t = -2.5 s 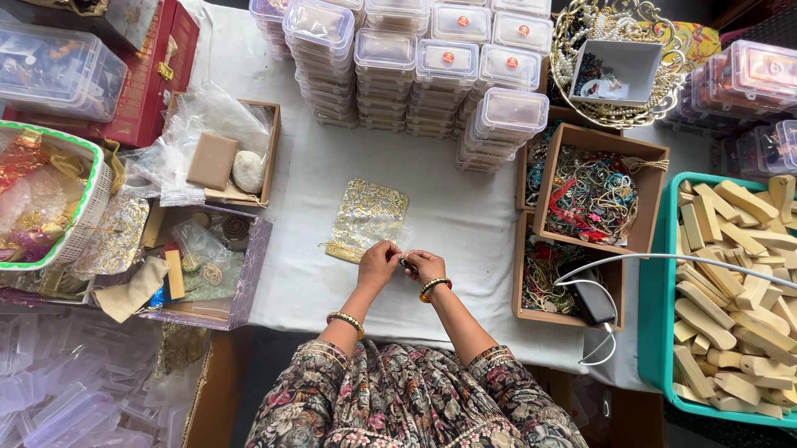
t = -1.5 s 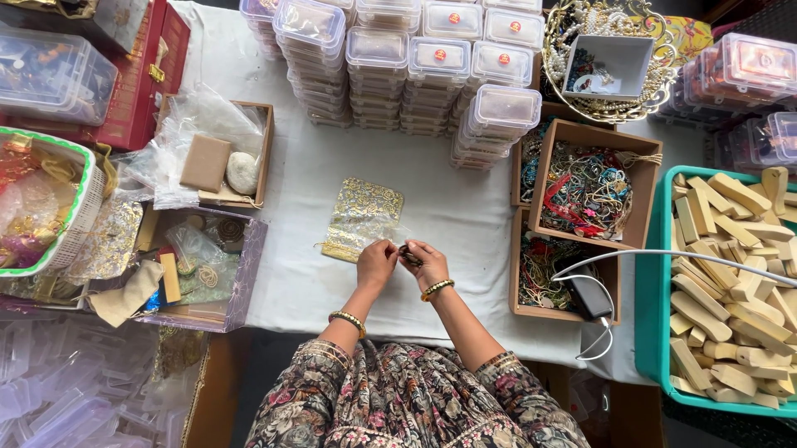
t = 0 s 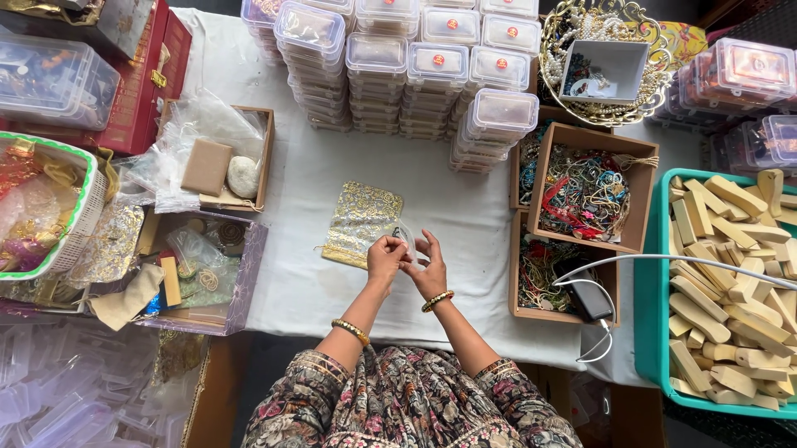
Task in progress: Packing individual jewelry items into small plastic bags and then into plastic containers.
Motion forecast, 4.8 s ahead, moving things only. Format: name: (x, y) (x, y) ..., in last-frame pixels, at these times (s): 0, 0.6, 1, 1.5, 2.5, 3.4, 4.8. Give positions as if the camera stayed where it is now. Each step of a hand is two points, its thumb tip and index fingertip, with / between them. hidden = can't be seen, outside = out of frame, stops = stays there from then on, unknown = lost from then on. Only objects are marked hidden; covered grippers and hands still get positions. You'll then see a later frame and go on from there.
dark beaded jewelry piece: (398, 235) (402, 257) (407, 261) (404, 272) (416, 267) (400, 262) hidden
small clear zip bag: (405, 244) (410, 240) (409, 242) (416, 263) (422, 261) (406, 258) (399, 254)
left hand: (406, 244)/(404, 244) (402, 239)/(402, 239) (395, 237)/(393, 234) (401, 259)/(399, 257) (375, 247)/(376, 246) (376, 254)/(378, 237) (388, 256)/(384, 237)
right hand: (400, 260)/(422, 230) (426, 239)/(428, 223) (423, 243)/(428, 231) (413, 269)/(419, 254) (429, 261)/(430, 255) (409, 257)/(408, 252) (399, 257)/(412, 243)

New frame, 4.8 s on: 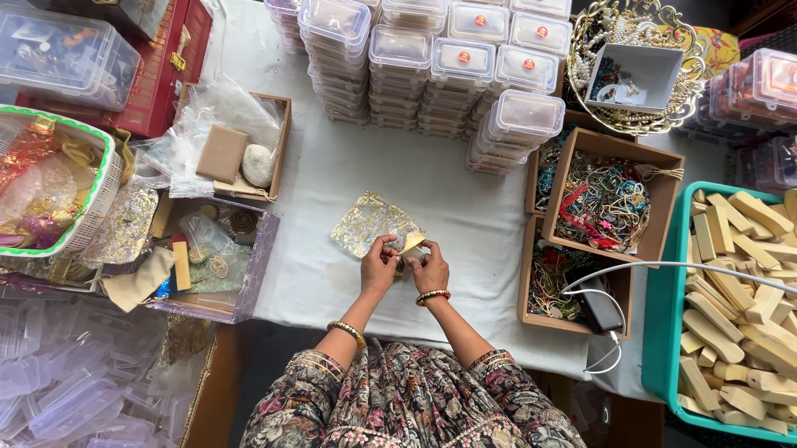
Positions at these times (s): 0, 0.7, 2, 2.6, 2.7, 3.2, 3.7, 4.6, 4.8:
gold patterned sheer pouch: (376, 229) (377, 226) (362, 227) (371, 220) (384, 212) (378, 212) (382, 215) (396, 222) (396, 222)
left hand: (397, 258)/(395, 238) (397, 251)/(398, 234) (397, 280)/(400, 251) (395, 280)/(401, 253) (394, 279)/(400, 252) (399, 280)/(402, 250) (399, 282)/(403, 251) (387, 274)/(389, 242) (387, 265)/(387, 234)
right hand: (409, 259)/(422, 245) (409, 255)/(415, 253) (401, 215)/(411, 197) (407, 210)/(416, 196) (420, 208)/(429, 197) (417, 205)/(432, 191) (417, 207)/(430, 197) (438, 227)/(452, 218) (431, 209)/(444, 196)

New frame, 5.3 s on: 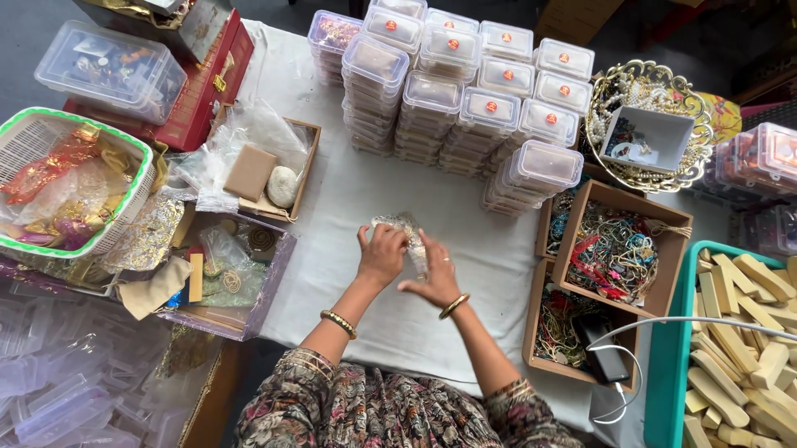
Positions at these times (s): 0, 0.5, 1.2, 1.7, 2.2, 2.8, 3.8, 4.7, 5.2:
gold patterned sheer pouch: (402, 240) (425, 236) (414, 267) (408, 237) (417, 227) (422, 270) (419, 273) (406, 270) (408, 272)
left hand: (403, 246)/(405, 243) (398, 246)/(396, 243) (391, 273)/(392, 268) (384, 240)/(382, 244) (391, 234)/(390, 232) (394, 277)/(393, 271) (415, 287)/(418, 263) (398, 271)/(394, 261) (393, 271)/(390, 266)
right hand: (404, 277)/(424, 229) (449, 239)/(450, 234) (436, 285)/(439, 265) (439, 243)/(443, 236) (445, 230)/(446, 221) (453, 279)/(456, 273) (449, 272)/(456, 264) (406, 283)/(406, 263) (411, 290)/(406, 274)

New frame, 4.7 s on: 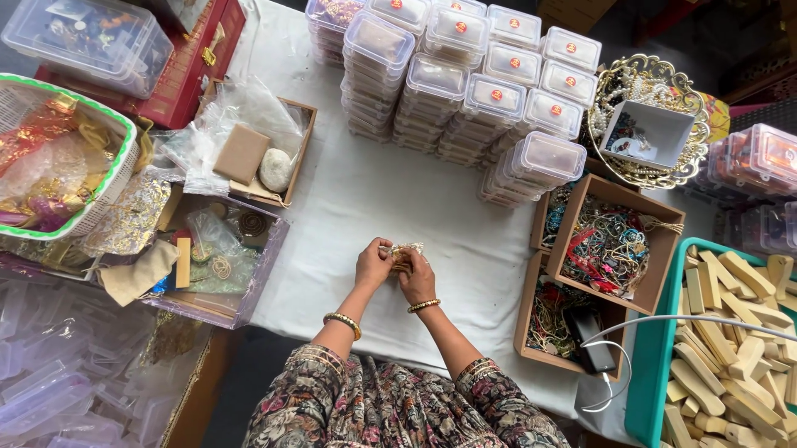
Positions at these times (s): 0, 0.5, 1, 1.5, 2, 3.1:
right hand: (402, 269)/(403, 250) (407, 277)/(403, 260) (399, 280)/(407, 242) (398, 290)/(403, 246) (392, 290)/(396, 251) (402, 266)/(400, 258)

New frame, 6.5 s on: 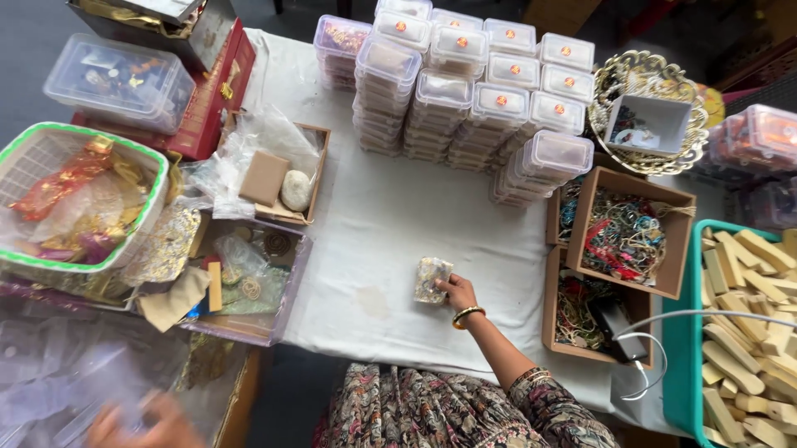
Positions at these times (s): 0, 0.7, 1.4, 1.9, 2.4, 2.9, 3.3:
gold patterned sheer pouch: (432, 280) (448, 277) (410, 255) (414, 258) (437, 244) stops
clear plastic container with red sticker: hidden (407, 262) (406, 276) (413, 278) stops
right hand: (436, 279)/(432, 276) (453, 277)/(450, 272) (415, 254)/(414, 250) (420, 257)/(420, 252) (442, 242)/(436, 241) stops

